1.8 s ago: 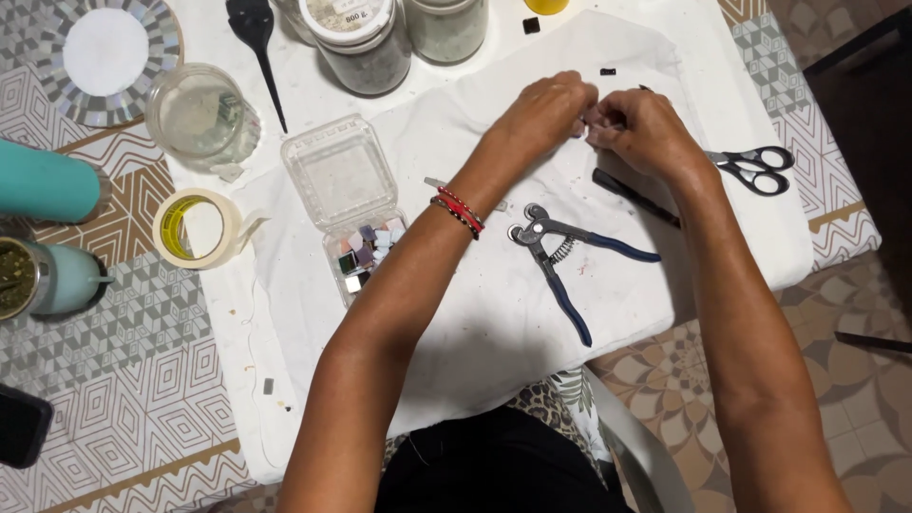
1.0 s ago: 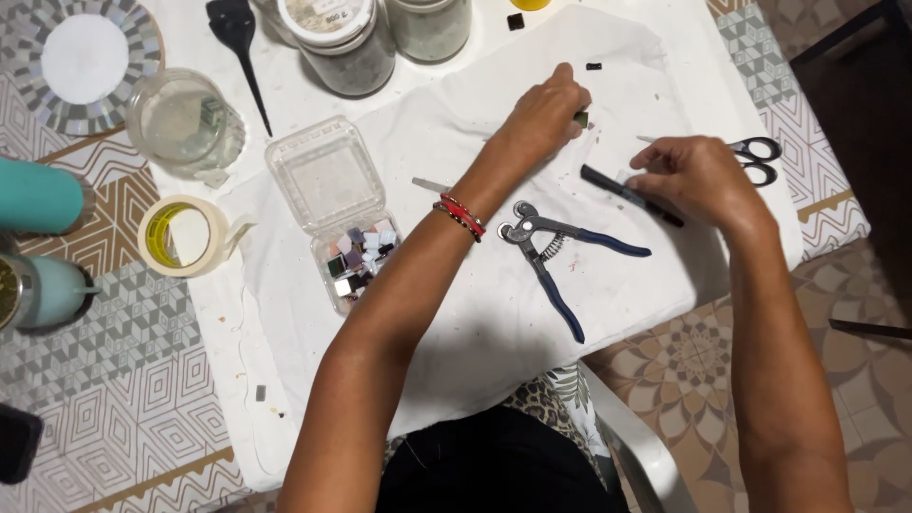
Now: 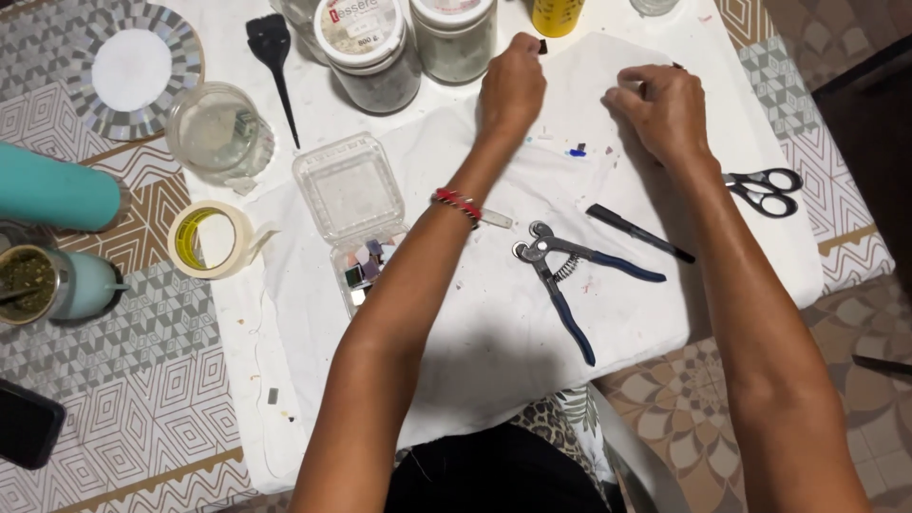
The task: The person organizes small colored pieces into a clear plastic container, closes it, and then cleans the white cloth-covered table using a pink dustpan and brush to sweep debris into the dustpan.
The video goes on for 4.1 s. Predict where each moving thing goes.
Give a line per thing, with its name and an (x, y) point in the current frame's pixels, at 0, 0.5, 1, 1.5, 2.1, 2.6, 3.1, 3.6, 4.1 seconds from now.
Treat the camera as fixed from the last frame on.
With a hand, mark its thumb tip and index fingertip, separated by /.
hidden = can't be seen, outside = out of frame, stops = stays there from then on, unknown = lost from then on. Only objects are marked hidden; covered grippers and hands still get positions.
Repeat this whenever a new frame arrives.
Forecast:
blue tile fragment: (577, 152) (577, 152) (577, 152) (577, 152) (579, 151) (609, 111) hidden hidden hidden
left hand: (527, 55)/(536, 52) (551, 47)/(545, 37) (341, 208)/(366, 208) (338, 270)/(344, 246) (424, 240)/(436, 243) (479, 166)/(506, 161) (494, 144)/(504, 148) (489, 161)/(520, 149) (514, 166)/(505, 161)
right hand: (606, 92)/(621, 75) (665, 71)/(651, 77) (498, 148)/(473, 176) (443, 207)/(424, 185) (586, 146)/(583, 132) (605, 126)/(608, 117) (627, 116)/(625, 113) (545, 134)/(548, 125) (556, 128)/(560, 126)

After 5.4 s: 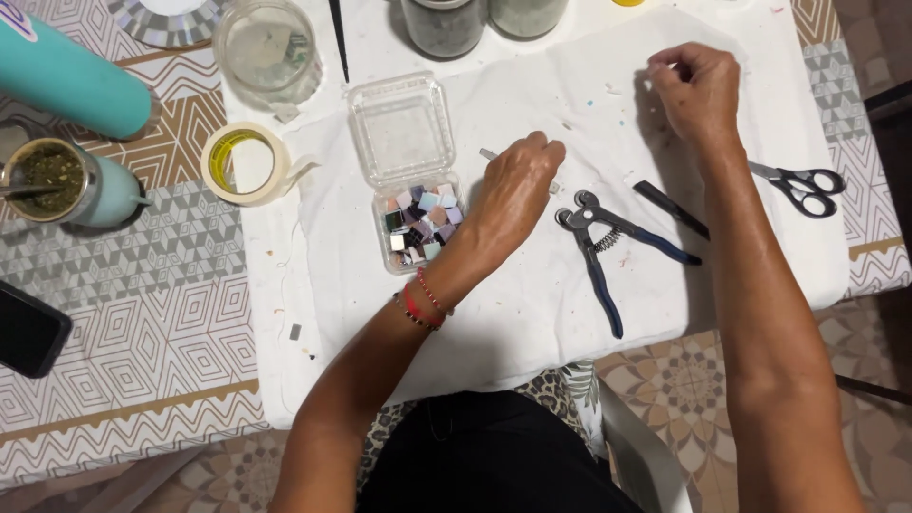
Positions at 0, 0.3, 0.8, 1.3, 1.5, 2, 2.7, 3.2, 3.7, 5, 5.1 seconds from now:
clear plastic hinged container: (419, 218) (419, 218) (419, 218) (419, 218) (413, 214) (418, 214) (423, 214) (419, 212) (399, 221) (429, 216) (429, 211)
left hand: (514, 175)/(537, 182) (481, 176)/(502, 158) (388, 226)/(401, 211) (387, 195)/(333, 156) (365, 141)/(340, 133) (379, 215)/(402, 193) (405, 234)/(385, 221) (401, 233)/(380, 214) (311, 306)/(314, 305) (365, 232)/(381, 220) (279, 210)/(282, 178)
right hand: (657, 67)/(649, 63) (615, 91)/(616, 88) (616, 88)/(621, 86) (494, 174)/(490, 161) (426, 227)/(416, 213) (525, 151)/(508, 139) (461, 224)/(469, 205) (460, 224)/(485, 188) (444, 277)/(405, 175) (445, 188)/(448, 146) (439, 182)/(452, 138)

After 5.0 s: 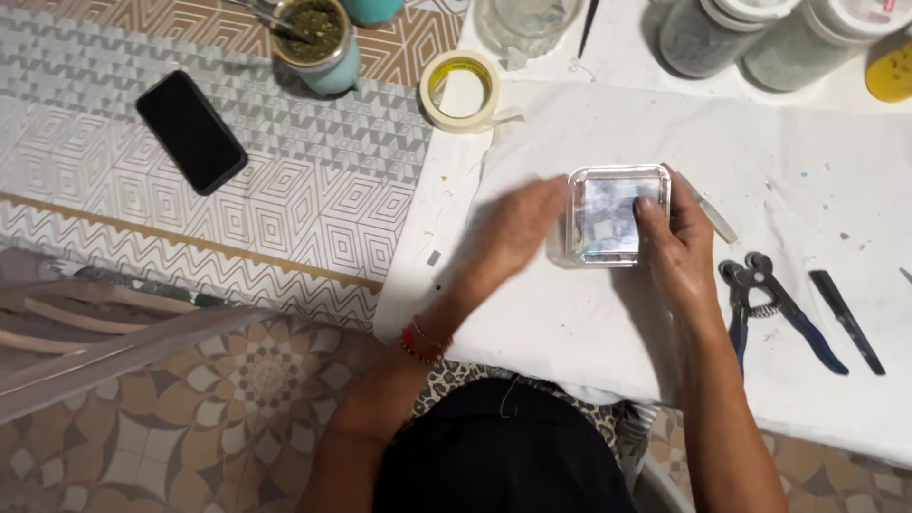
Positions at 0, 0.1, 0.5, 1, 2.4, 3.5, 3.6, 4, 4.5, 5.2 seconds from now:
clear plastic hinged container: (613, 215) (609, 211) (604, 206) (603, 208) (603, 208) (603, 208) (603, 208) (603, 208) (603, 208) (611, 195)
roll of masking tape: (460, 91) (460, 91) (450, 82) (526, 190) (354, 159) (436, 85) stops
strip of masking tape: hidden hidden hidden (573, 179) (509, 417) (816, 243) (663, 243) (564, 227) (570, 219) (595, 213)
left hand: (563, 203)/(569, 199) (477, 149)/(495, 123) (467, 124)/(459, 115) (532, 225)/(518, 215) (410, 165)/(418, 152) (431, 279)/(452, 267) (404, 251)/(435, 216) (532, 268)/(547, 238) (557, 264)/(573, 233) (588, 245)/(583, 197)
right hand: (644, 196)/(661, 160) (637, 189)/(662, 155) (597, 185)/(606, 147) (582, 179)/(582, 175) (513, 405)/(517, 394) (815, 260)/(805, 275) (691, 248)/(688, 238) (552, 250)/(575, 197) (561, 244)/(579, 197) (583, 258)/(613, 199)

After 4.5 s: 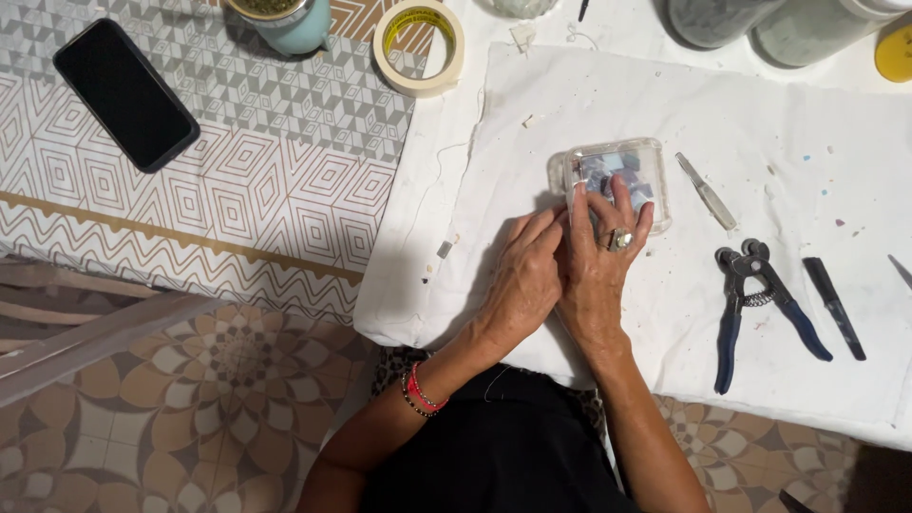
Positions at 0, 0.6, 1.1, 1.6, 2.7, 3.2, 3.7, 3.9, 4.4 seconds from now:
clear plastic hinged container: (610, 185) (618, 182) (613, 184) (620, 185) hidden outside stops
strip of masking tape: (567, 204) (592, 199) (581, 197) (590, 190) hidden hidden outside stops
jar of dark gray tiles: (715, 20) (715, 20) (715, 20) (715, 20) (715, 20) (715, 20) outside outside (670, 134)
white labeled jar lid: outside outside outside outside outside outside outside outside (798, 111)
left hand: (551, 251)/(570, 218) (589, 235)/(585, 181) (621, 245)/(610, 185) (596, 171)/(570, 175) unknown
right hand: (557, 230)/(580, 180) (579, 245)/(616, 183) (586, 247)/(646, 186) (648, 214)/(670, 185) (480, 327)/(450, 312) (444, 249)/(449, 255) (517, 273)/(526, 274) (579, 281)/(584, 271) (693, 268)/(669, 253)

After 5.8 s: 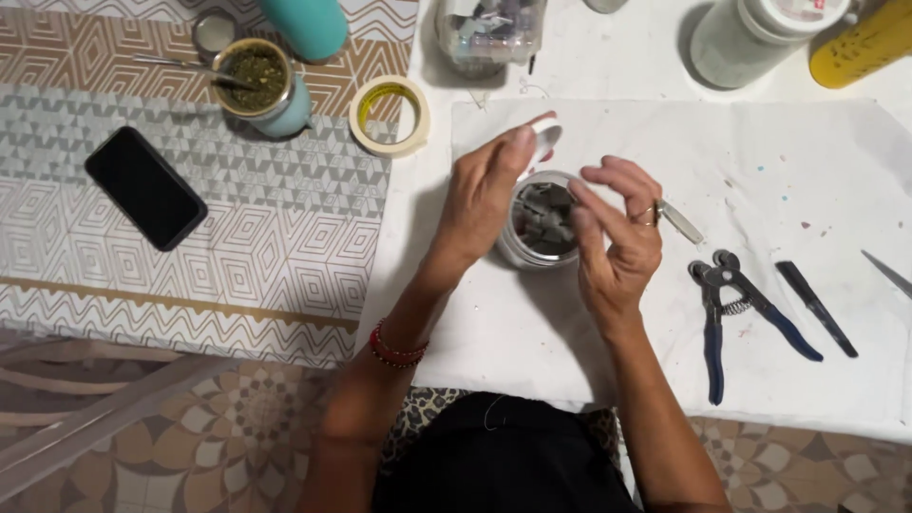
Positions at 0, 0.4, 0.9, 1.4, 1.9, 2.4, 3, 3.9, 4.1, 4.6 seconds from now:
clear plastic hinged container: (490, 29) (490, 29) (490, 29) (490, 29) (490, 29) (490, 29) (490, 29) (490, 29) (490, 29) (492, 4)
jar of dark gray tiles: (543, 224) (543, 224) (568, 238) (560, 226) (585, 155) (668, 21) (653, 38) stops
white labeled jar lid: (533, 144) (538, 145) (559, 222) (567, 204) (596, 130) outside outside stops
blue-handled tile nippers: (730, 296) (730, 296) (730, 296) (730, 296) (730, 296) (730, 296) (725, 298) (606, 159) (613, 93) (578, 14)
black marker pen: (817, 309) (817, 309) (817, 309) (817, 309) (817, 309) (817, 309) (823, 310) (631, 208) (641, 150) (603, 43)
left hand: (524, 133)/(554, 132) (534, 140)/(563, 127) (584, 260)/(599, 178) (581, 232)/(603, 178) (605, 186)/(628, 69) (700, 54)/outside (689, 341)/(738, 343) (613, 228)/(619, 204) (551, 77)/(547, 3) (456, 46)/outside
right hand: (578, 210)/(572, 184) (640, 210)/(590, 177) (669, 245)/(615, 189) (600, 215)/(594, 174) (616, 270)/(624, 240) (709, 317)/(737, 292) (818, 324)/(835, 303) (597, 227)/(617, 216) (606, 153)/(607, 145) (596, 66)/(594, 66)

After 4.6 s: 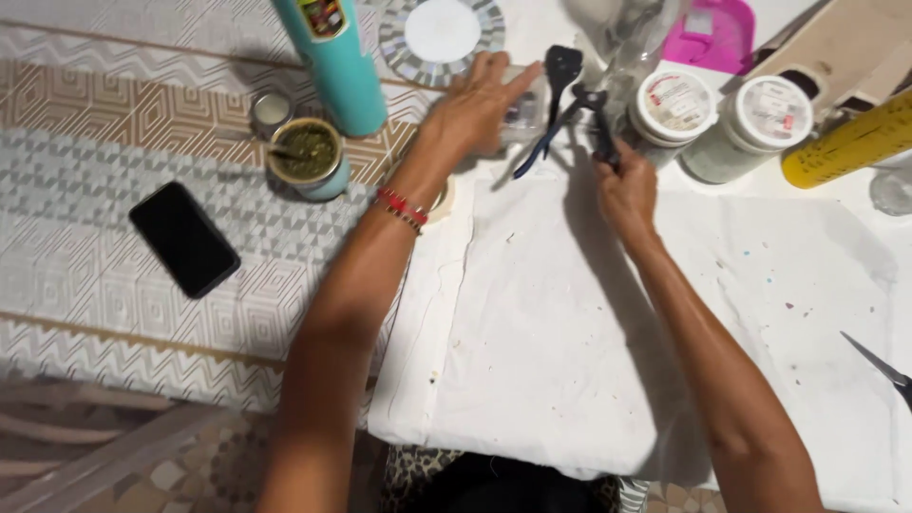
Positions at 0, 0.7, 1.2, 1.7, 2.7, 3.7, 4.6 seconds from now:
clear plastic hinged container: (513, 107) (505, 100) (501, 104) (485, 108) stops
blue-handled tile nippers: (584, 117) (555, 95) (539, 102) stops
black marker pen: (606, 143) (564, 98) (573, 144) (573, 144) (573, 144) (573, 144) hidden
black-handled scissors: (892, 373) (892, 373) (892, 373) (900, 399) (560, 92) (546, 133) (546, 133)
metal tweezers: (675, 293) (675, 293) (675, 293) (675, 293) (532, 181) (550, 136) hidden
white cloth sheet: (670, 335) (670, 335) (670, 335) (670, 335) (670, 335) (670, 335) (667, 358)
left hand: (481, 137)/(539, 59) (470, 130)/(529, 56) (467, 143)/(522, 65) (545, 299)/(606, 294) (538, 205)/(552, 206) (472, 361)/(461, 325) (497, 435)/(499, 413)
right hand: (599, 160)/(597, 160) (571, 124)/(579, 93) (612, 226)/(611, 196) outside/(910, 396) (561, 107)/(568, 77) (900, 421)/outside (851, 463)/(878, 486)

